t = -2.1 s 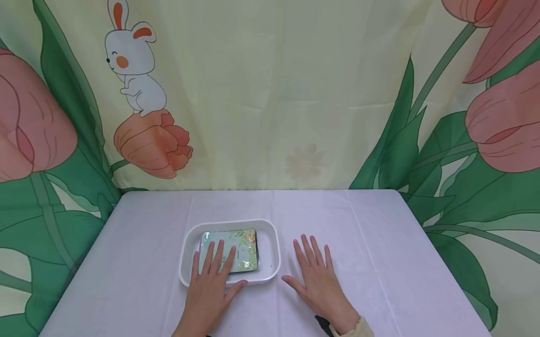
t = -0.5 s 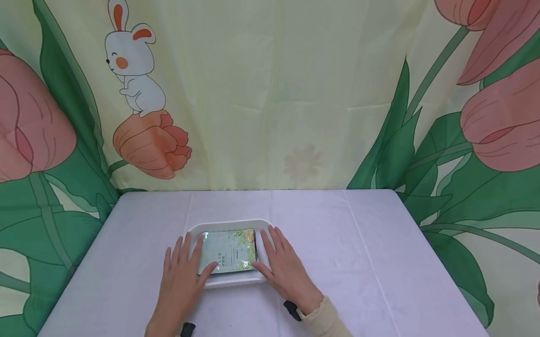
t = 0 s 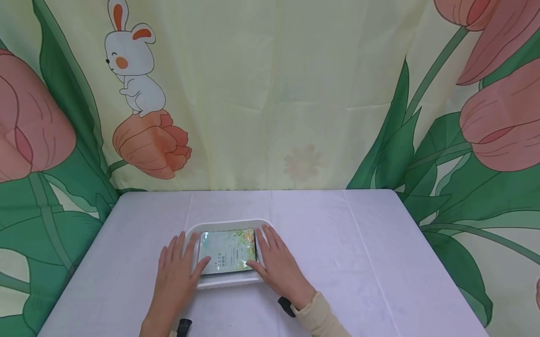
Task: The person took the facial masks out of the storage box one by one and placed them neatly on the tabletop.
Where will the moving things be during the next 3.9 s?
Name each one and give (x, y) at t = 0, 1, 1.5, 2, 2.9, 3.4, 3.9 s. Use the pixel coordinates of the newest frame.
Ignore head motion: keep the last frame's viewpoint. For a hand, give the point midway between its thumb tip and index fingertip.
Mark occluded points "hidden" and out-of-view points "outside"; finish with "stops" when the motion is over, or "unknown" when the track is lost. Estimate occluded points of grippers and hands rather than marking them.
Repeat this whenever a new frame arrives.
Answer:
left hand: (204, 247) (192, 246) (184, 248) stops
right hand: (255, 247) (242, 248) (239, 245) (239, 246) (242, 253) (246, 249) (247, 251)

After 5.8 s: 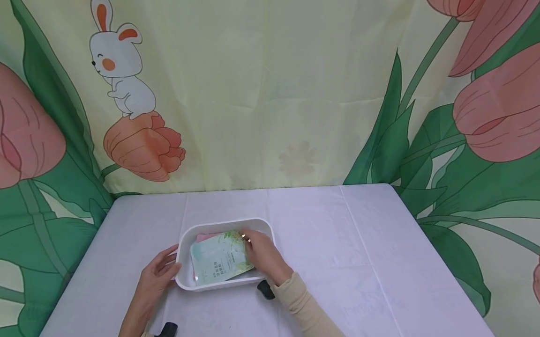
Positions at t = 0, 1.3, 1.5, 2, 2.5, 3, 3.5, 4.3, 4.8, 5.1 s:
green floral facial mask packet: (221, 257) (231, 246) (236, 243) (247, 236) (256, 231) (268, 227) (277, 222) (290, 215) (298, 214) (301, 215)
right hand: (244, 240) (255, 226) (259, 224) (270, 219) (280, 216) (291, 214) (301, 209) (315, 203) (324, 202) (327, 202)

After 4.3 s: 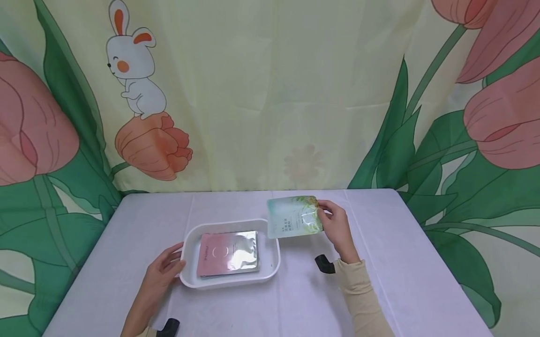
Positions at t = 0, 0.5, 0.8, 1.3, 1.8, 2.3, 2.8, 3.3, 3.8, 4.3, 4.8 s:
green floral facial mask packet: (294, 216) (302, 216) (305, 217) (303, 222) (300, 224) (299, 226) stops
right hand: (320, 206) (329, 204) (332, 205) (328, 209) (324, 213) (322, 217) (322, 220) (320, 216) (304, 213) (285, 220) (272, 225)

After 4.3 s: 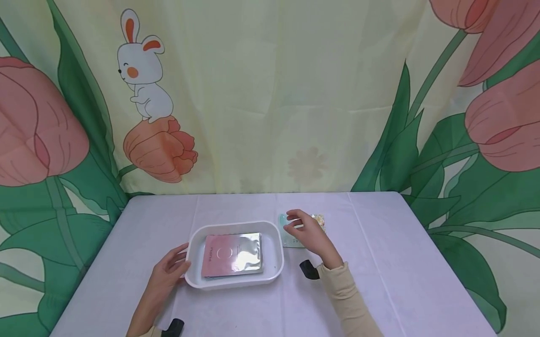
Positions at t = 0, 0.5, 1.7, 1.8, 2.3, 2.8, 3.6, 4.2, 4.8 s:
right hand: (288, 221) (276, 227) (259, 241) (258, 242) (256, 246) (258, 249) (258, 246) (252, 249) (249, 246)

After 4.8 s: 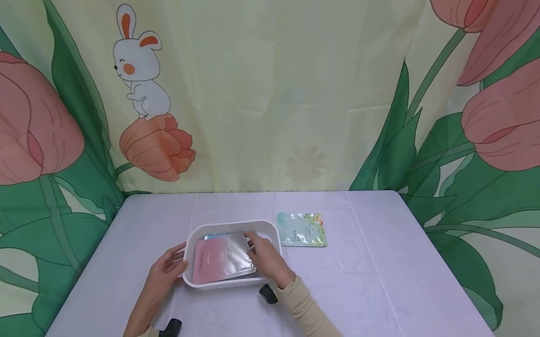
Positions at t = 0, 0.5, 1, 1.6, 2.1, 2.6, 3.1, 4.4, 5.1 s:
pink and silver facial mask packet: (224, 257) (225, 256) (229, 254) (240, 246) (252, 239) (265, 234) (276, 228) (311, 218) (327, 216)
right hand: (248, 245) (247, 241) (251, 238) (261, 232) (273, 226) (287, 222) (297, 217) (338, 209) (353, 205)

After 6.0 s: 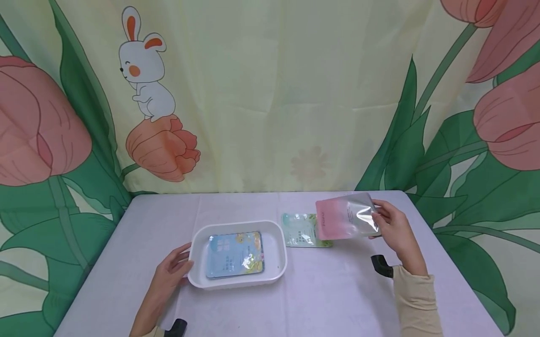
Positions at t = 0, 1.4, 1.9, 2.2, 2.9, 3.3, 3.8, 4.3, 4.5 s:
pink and silver facial mask packet: (348, 216) (357, 227) (356, 230) stops
right hand: (376, 207) (385, 218) (384, 223) (385, 225) (375, 216) (356, 210) (337, 212) (312, 220) (305, 225)

